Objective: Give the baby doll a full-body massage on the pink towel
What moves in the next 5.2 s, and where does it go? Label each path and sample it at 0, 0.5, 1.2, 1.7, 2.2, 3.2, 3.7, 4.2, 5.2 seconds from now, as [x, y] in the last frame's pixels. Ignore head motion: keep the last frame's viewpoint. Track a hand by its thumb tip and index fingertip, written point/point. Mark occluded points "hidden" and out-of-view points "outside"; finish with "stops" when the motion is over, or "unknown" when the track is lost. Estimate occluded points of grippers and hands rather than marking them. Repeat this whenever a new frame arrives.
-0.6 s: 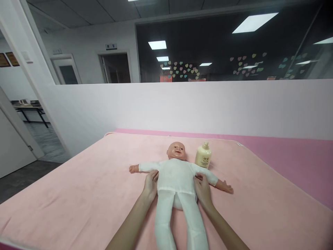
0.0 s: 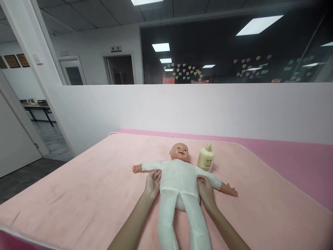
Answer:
left hand: [158, 172]/[157, 171] [158, 173]/[158, 171] [158, 173]/[159, 171] [158, 173]/[158, 171] [158, 173]/[159, 171] [155, 169]/[156, 168] stops
right hand: [199, 180]/[198, 177] [199, 181]/[196, 178] [199, 181]/[196, 178] [199, 180]/[196, 178] [199, 181]/[196, 178] [205, 179]/[208, 177] [211, 171]/[213, 177] [207, 172]/[213, 178] [206, 172]/[211, 176]

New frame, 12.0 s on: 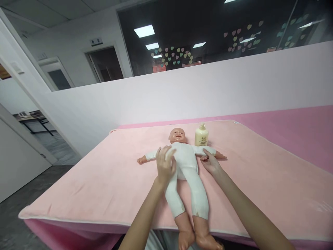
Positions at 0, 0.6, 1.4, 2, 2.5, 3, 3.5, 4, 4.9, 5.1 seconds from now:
left hand: [172, 159]/[174, 152] [163, 158]/[165, 157] [163, 159]/[166, 157] [155, 156]/[158, 156] [153, 154]/[153, 156] [164, 146]/[162, 141] [165, 144]/[167, 147] [165, 146]/[163, 142] [166, 145]/[167, 146] [165, 144]/[166, 150]
right hand: [202, 149]/[207, 152] [202, 150]/[208, 153] [202, 149]/[208, 152] [202, 151]/[207, 152] [201, 151]/[206, 152] [193, 154]/[190, 147] [190, 148]/[189, 146] [190, 150]/[190, 144] [192, 148]/[190, 145] [190, 146]/[191, 143]

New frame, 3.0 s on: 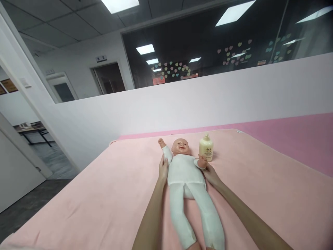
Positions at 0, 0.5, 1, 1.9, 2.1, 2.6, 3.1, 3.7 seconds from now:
left hand: [168, 158]/[165, 153] [169, 156]/[171, 159] [169, 158]/[166, 153] [170, 156]/[171, 157] [169, 155]/[170, 162] stops
right hand: [199, 167]/[196, 159] [195, 159]/[194, 158] [196, 162]/[195, 156] [197, 160]/[195, 157] [196, 157]/[196, 154] [193, 155]/[194, 157] [199, 167]/[195, 162] [197, 163]/[195, 161]

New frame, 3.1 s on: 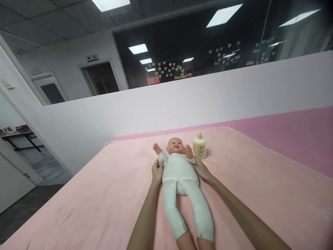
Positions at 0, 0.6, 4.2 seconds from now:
left hand: [164, 162]/[164, 160] [162, 160]/[165, 162] [141, 172]/[137, 170]
right hand: [193, 164]/[189, 160] [191, 160]/[189, 159] [205, 161]/[206, 155]

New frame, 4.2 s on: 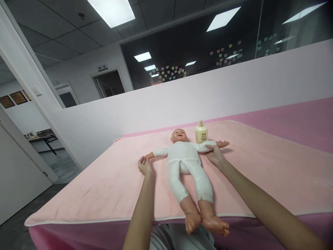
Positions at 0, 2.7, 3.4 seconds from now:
left hand: [148, 158]/[144, 157] [168, 205]/[154, 184] [172, 164]/[163, 153]
right hand: [206, 147]/[207, 141] [199, 142]/[204, 138] unknown

